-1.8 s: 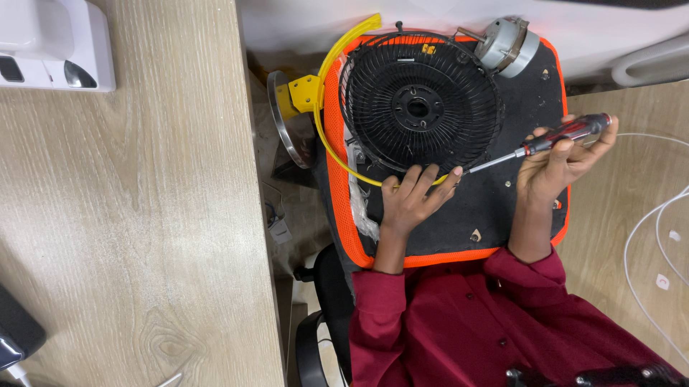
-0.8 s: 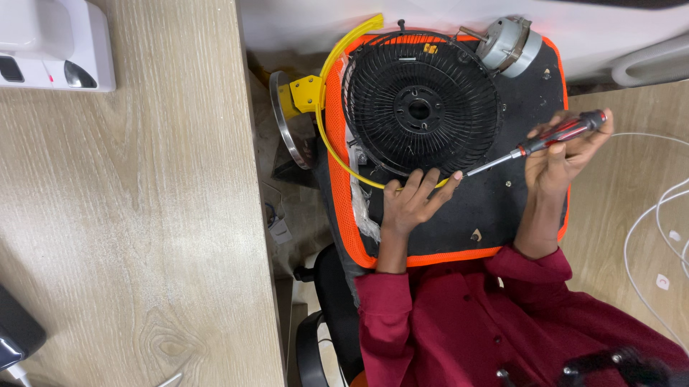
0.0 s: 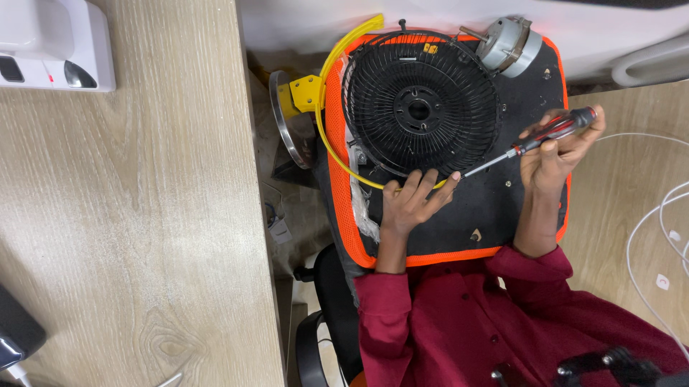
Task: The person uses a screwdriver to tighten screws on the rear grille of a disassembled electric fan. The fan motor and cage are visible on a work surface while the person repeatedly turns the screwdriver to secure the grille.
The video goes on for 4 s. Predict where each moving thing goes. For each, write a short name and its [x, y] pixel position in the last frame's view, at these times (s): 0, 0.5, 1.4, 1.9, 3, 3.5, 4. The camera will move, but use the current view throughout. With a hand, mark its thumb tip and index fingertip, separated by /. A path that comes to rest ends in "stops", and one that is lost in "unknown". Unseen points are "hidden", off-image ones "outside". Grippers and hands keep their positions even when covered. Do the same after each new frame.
right hand: [549, 139]/[598, 108] [547, 136]/[591, 105] [549, 136]/[593, 106] [549, 140]/[589, 108] [552, 136]/[585, 107] [545, 135]/[584, 103] [567, 128]/[576, 101]

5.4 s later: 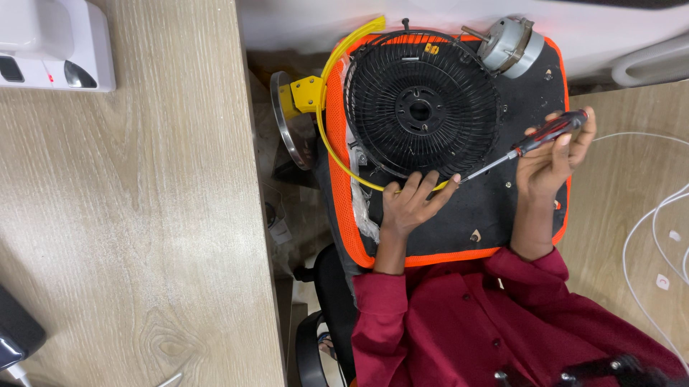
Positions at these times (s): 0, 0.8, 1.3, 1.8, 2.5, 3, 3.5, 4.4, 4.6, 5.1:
right hand: [567, 134]/[589, 110] [555, 145]/[606, 119] [552, 147]/[597, 116] [551, 145]/[599, 117] [548, 141]/[593, 111] [549, 143]/[593, 112] [551, 142]/[596, 113] [553, 145]/[601, 115] [549, 146]/[599, 116] [555, 147]/[600, 118]

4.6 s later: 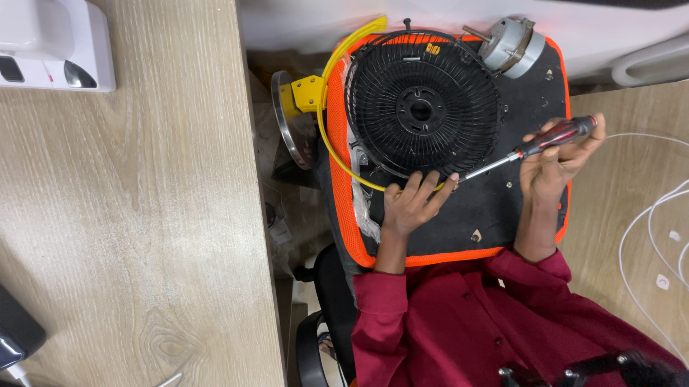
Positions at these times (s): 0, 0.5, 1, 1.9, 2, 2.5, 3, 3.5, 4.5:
right hand: [550, 146]/[599, 116] [556, 147]/[601, 118] [554, 147]/[600, 119] [556, 148]/[603, 122] [556, 148]/[601, 121] [558, 154]/[598, 127] [552, 146]/[599, 121] [557, 149]/[603, 128] [553, 162]/[603, 140]

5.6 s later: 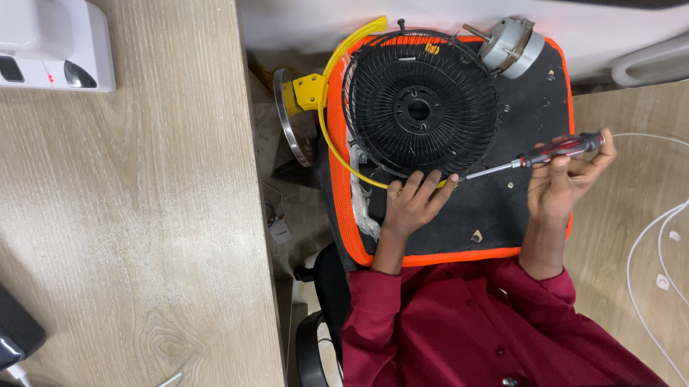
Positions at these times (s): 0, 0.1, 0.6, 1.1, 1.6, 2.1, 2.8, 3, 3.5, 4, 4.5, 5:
right hand: [564, 153]/[608, 132] [566, 156]/[611, 136] [571, 169]/[613, 151] [559, 160]/[596, 143] [556, 163]/[595, 142] [557, 165]/[598, 145] [554, 159]/[605, 143] [551, 164]/[608, 145] [548, 166]/[607, 142] [550, 151]/[597, 133] [539, 152]/[583, 132] [542, 144]/[593, 129]

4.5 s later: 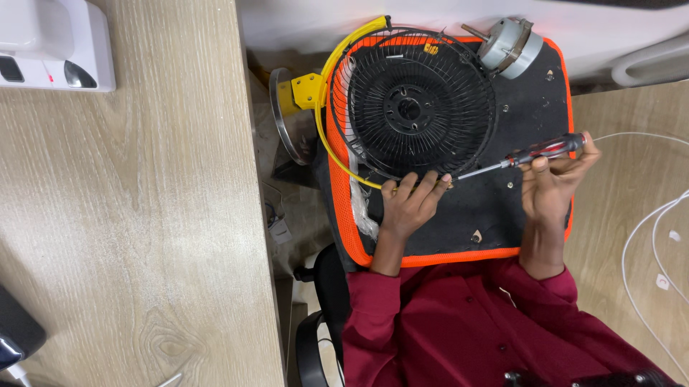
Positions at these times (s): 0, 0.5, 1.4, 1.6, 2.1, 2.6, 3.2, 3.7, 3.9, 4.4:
right hand: [537, 152]/[581, 132] [541, 144]/[591, 129] [552, 154]/[590, 138] [549, 152]/[588, 135] [550, 153]/[595, 130] [552, 150]/[588, 129] [550, 144]/[587, 128] stops

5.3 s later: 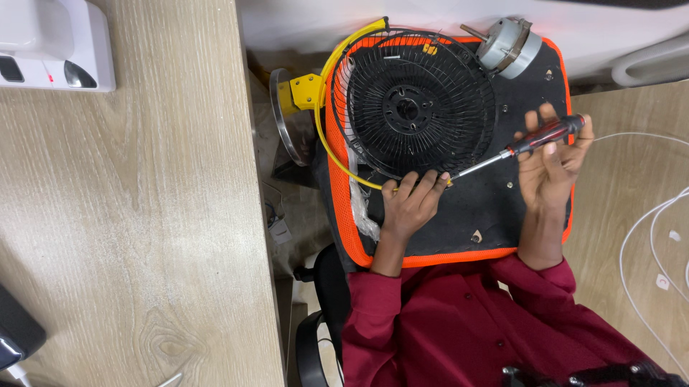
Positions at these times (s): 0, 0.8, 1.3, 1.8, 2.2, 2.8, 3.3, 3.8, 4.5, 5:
red and black screwdriver: [518, 148] [522, 154] [493, 142] [514, 151] stops
right hand: [551, 146]/[580, 124] [550, 149]/[576, 122] [543, 148]/[551, 130] [568, 138]/[567, 126] [567, 144]/[582, 115] [543, 142]/[585, 118] [538, 147]/[583, 120] [543, 153]/[584, 124] [543, 148]/[581, 114] [537, 143]/[582, 117]

